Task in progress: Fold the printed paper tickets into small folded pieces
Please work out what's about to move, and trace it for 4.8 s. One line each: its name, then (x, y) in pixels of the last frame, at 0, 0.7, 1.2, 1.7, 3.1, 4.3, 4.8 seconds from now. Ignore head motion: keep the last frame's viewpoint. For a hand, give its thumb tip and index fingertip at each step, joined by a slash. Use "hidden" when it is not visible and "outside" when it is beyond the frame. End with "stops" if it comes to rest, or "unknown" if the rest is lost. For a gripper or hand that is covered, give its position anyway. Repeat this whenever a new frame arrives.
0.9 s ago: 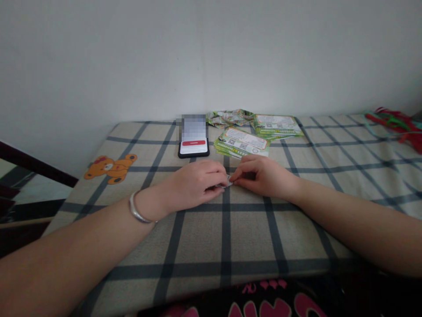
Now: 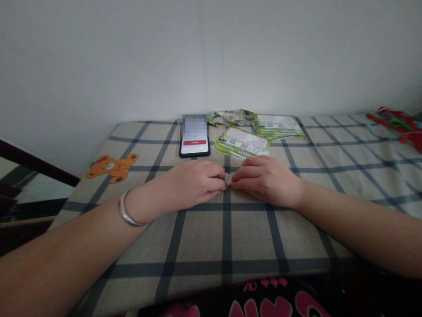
left hand: (220, 189)/(223, 192) (220, 189)/(221, 191) (215, 192)/(213, 193) (212, 192)/(210, 196) (222, 185)/(224, 177) (222, 175)/(225, 171) (228, 177)/(226, 172)
right hand: (238, 188)/(235, 187) (239, 185)/(235, 186) (246, 181)/(242, 185) (249, 181)/(243, 186) (236, 178)/(234, 174) (235, 181)/(233, 178) (232, 183)/(232, 181)

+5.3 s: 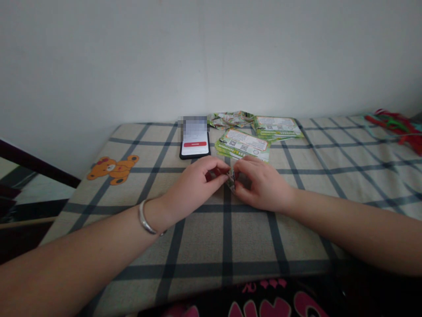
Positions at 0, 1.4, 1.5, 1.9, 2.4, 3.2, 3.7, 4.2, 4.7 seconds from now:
left hand: (227, 177)/(231, 173) (231, 181)/(229, 177) (230, 181)/(229, 177) (224, 178)/(228, 174) (226, 183)/(231, 178) (224, 186)/(232, 183) (227, 186)/(232, 176) (227, 189)/(227, 176) (228, 183)/(226, 178)
right hand: (238, 184)/(236, 182) (235, 183)/(235, 180) (236, 183)/(235, 180) (239, 179)/(235, 177) (240, 178)/(236, 178) (237, 181)/(236, 182) (234, 184)/(235, 178) (233, 187)/(235, 179) (230, 192)/(234, 186)

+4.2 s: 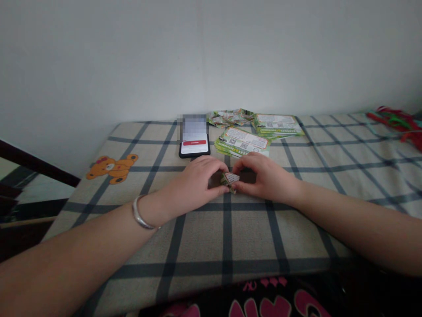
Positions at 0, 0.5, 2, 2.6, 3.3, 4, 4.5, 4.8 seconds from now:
small folded printed paper ticket: (230, 180) (230, 179) (232, 168) (232, 179) (230, 187) (229, 177) (230, 178) (233, 180)
left hand: (227, 187)/(227, 175) (228, 181)/(225, 177) (229, 176)/(219, 187) (230, 184)/(217, 194) (232, 184)/(219, 193) (233, 185)/(221, 191) (236, 185)/(219, 194) (229, 180)/(224, 184)
right hand: (232, 185)/(235, 178) (230, 190)/(234, 184) (231, 179)/(236, 180) (231, 184)/(244, 192) (228, 192)/(237, 196) (231, 183)/(242, 194) (233, 184)/(245, 194) (229, 187)/(238, 190)

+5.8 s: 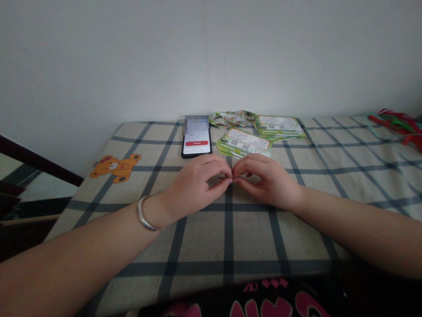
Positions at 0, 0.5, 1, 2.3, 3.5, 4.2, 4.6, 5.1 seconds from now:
small folded printed paper ticket: (233, 178) (230, 175) (230, 174) (236, 178) (238, 185) stops
left hand: (229, 178)/(231, 180) (223, 175)/(225, 176) (220, 174)/(227, 175) (225, 177)/(227, 177) (232, 185)/(234, 187) (227, 183)/(228, 185) (225, 182)/(228, 182) (229, 187)/(234, 182)
right hand: (236, 180)/(234, 180) (239, 178)/(236, 179) (238, 179)/(234, 178) (248, 174)/(240, 173) (241, 183)/(239, 186) (242, 184)/(247, 181) (250, 187)/(248, 185) (242, 189)/(243, 188)

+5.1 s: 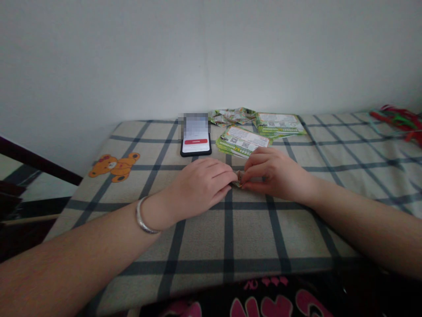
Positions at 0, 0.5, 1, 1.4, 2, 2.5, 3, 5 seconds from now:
left hand: (229, 186)/(234, 180) (230, 184)/(226, 183) (230, 179)/(222, 180) (228, 176)/(220, 177) (230, 178)/(219, 179) (229, 181)/(219, 178) (230, 181)/(220, 177) (216, 182)/(221, 189)
right hand: (242, 187)/(243, 186) (241, 185)/(243, 183) (239, 179)/(242, 179) (236, 178)/(241, 177) (235, 180)/(239, 178) (235, 180)/(240, 179) (235, 180)/(239, 179) (252, 185)/(249, 188)

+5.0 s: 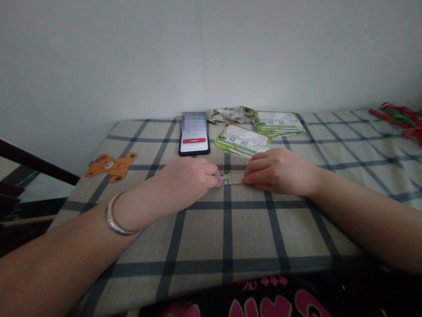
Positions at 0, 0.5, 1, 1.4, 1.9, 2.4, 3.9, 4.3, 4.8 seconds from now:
small folded printed paper ticket: (232, 179) (231, 178) (231, 178) (232, 177) (231, 176) (232, 177) (231, 178) (231, 173) (232, 170)
left hand: (213, 181)/(219, 188) (207, 182)/(209, 188) (222, 182)/(219, 176) (223, 183)/(220, 175) (226, 183)/(223, 176) (227, 180)/(219, 183) (220, 175)/(211, 183) (217, 170)/(213, 175) (216, 168)/(209, 174)
right hand: (250, 183)/(247, 187) (253, 180)/(249, 185) (245, 177)/(243, 176) (237, 185)/(234, 173) (237, 180)/(236, 173) (234, 180)/(232, 179) (238, 181)/(251, 184) (241, 176)/(249, 179) (244, 173)/(251, 176)

